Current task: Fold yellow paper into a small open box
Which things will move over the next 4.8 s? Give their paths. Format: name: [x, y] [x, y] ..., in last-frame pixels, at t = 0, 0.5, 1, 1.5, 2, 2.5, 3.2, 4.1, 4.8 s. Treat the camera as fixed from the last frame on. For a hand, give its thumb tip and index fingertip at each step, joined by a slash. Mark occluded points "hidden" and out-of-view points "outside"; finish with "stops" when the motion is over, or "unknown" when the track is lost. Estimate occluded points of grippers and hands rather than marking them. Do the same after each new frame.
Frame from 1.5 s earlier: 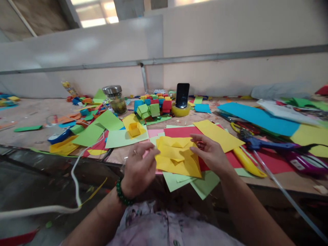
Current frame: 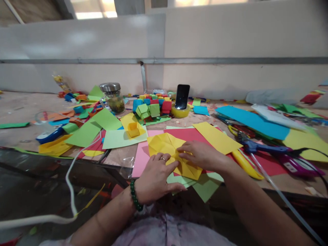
creased yellow paper: [172, 154] [174, 154] [174, 153] [176, 153] [178, 153] [180, 153] [182, 151] [181, 153] [176, 167]
left hand: [188, 190]/[179, 166] [173, 178]/[170, 160] [171, 172]/[172, 165] [178, 178]/[177, 158] [160, 166]/[175, 162] [166, 156]/[172, 160] [158, 146]/[162, 148] [171, 152]/[175, 139] [163, 154]/[168, 153]
right hand: [180, 154]/[177, 154] [180, 158]/[177, 154] [181, 157]/[181, 158] [182, 159]/[179, 156] [183, 164]/[179, 152] [184, 180]/[183, 164] [199, 171]/[202, 176] [165, 178]/[165, 169] [190, 147]/[183, 146]

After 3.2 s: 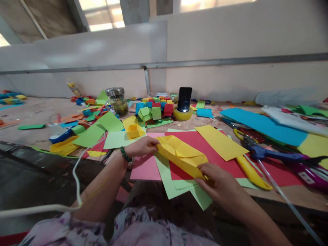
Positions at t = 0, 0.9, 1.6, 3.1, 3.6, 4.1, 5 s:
creased yellow paper: [180, 155] [178, 156] [174, 171] [172, 171] [169, 169] [168, 171] [171, 173]
left hand: [157, 149]/[161, 151] [168, 156]/[173, 142] [161, 157]/[166, 157] [163, 158]/[164, 161] [164, 151]/[166, 155] [163, 152]/[169, 152] [164, 156]/[164, 157]
right hand: [198, 177]/[201, 181] [160, 181]/[161, 173] [189, 151]/[183, 149] [194, 152]/[185, 152] [180, 152]/[176, 153] [179, 154]/[175, 154] [179, 156]/[176, 157]

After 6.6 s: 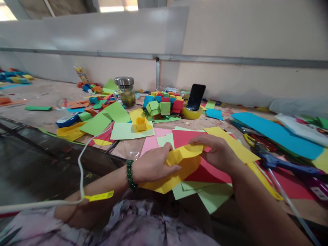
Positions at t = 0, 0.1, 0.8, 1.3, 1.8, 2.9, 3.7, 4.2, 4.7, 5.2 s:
creased yellow paper: [174, 169] [175, 168] [181, 169] [178, 170] [176, 174] [172, 172] [173, 171] [173, 174] [169, 183] [170, 182]
left hand: [180, 168]/[172, 156] [181, 167]/[173, 155] [186, 166]/[188, 165] [186, 164]/[188, 154] [180, 158]/[177, 139] [163, 160]/[170, 153] [165, 160]/[169, 148] [165, 159]/[171, 150] [168, 160]/[173, 157] [171, 159]/[175, 156]
right hand: [200, 147]/[190, 146] [199, 148]/[189, 144] [213, 143]/[219, 136] [192, 154]/[196, 138] [182, 143]/[181, 139] [187, 141]/[182, 142] [191, 146]/[183, 148] [191, 150]/[181, 154] [185, 154]/[178, 156] [186, 151]/[175, 143]

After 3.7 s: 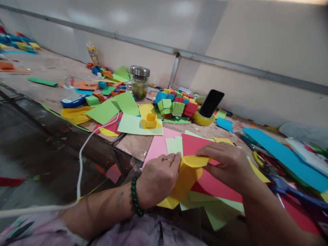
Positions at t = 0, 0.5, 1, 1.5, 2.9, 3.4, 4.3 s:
creased yellow paper: [183, 180] [183, 184] [177, 192] [176, 190] [188, 184] [185, 164] [198, 168]
left hand: [175, 166]/[181, 154] [176, 165]/[182, 157] [178, 167]/[183, 164] [181, 166]/[184, 163] [183, 156]/[183, 159] [181, 143]/[183, 145] [185, 147]/[185, 148]
right hand: [208, 157]/[198, 157] [209, 162]/[196, 164] [200, 165]/[190, 165] [198, 160]/[187, 149] [193, 150]/[193, 134] [198, 152]/[199, 151] [192, 143]/[193, 140]

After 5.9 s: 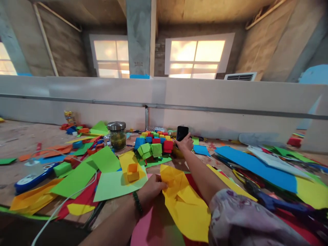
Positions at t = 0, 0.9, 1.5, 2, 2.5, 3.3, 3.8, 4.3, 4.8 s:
right hand: [174, 140]/[188, 135] [181, 140]/[184, 138] unknown

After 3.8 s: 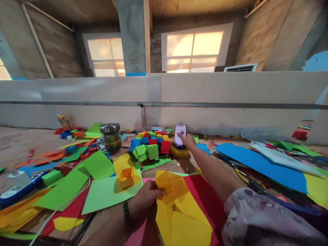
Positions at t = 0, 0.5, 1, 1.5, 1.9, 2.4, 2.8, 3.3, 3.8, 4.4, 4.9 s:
creased yellow paper: [180, 208] [180, 209] [180, 210] [180, 215] [180, 226] [184, 219] [181, 223] [181, 225] [180, 224] [181, 240] [182, 243]
left hand: [166, 198]/[174, 192] [167, 199]/[173, 193] [167, 199]/[174, 193] [168, 198]/[173, 188] [174, 203]/[177, 196] [169, 197]/[176, 190] [168, 197]/[174, 192] [169, 198]/[173, 193] [168, 196]/[172, 189] [177, 202]/[177, 201] [183, 205]/[178, 207]
right hand: [181, 136]/[183, 135] [180, 138]/[182, 136] [183, 138]/[183, 136] [188, 134]/[188, 134] [186, 196]/[190, 189] [194, 199]/[196, 194] [187, 193]/[185, 190] [187, 200]/[179, 192] [186, 199]/[179, 191] [181, 196]/[178, 189] [171, 196]/[173, 189]

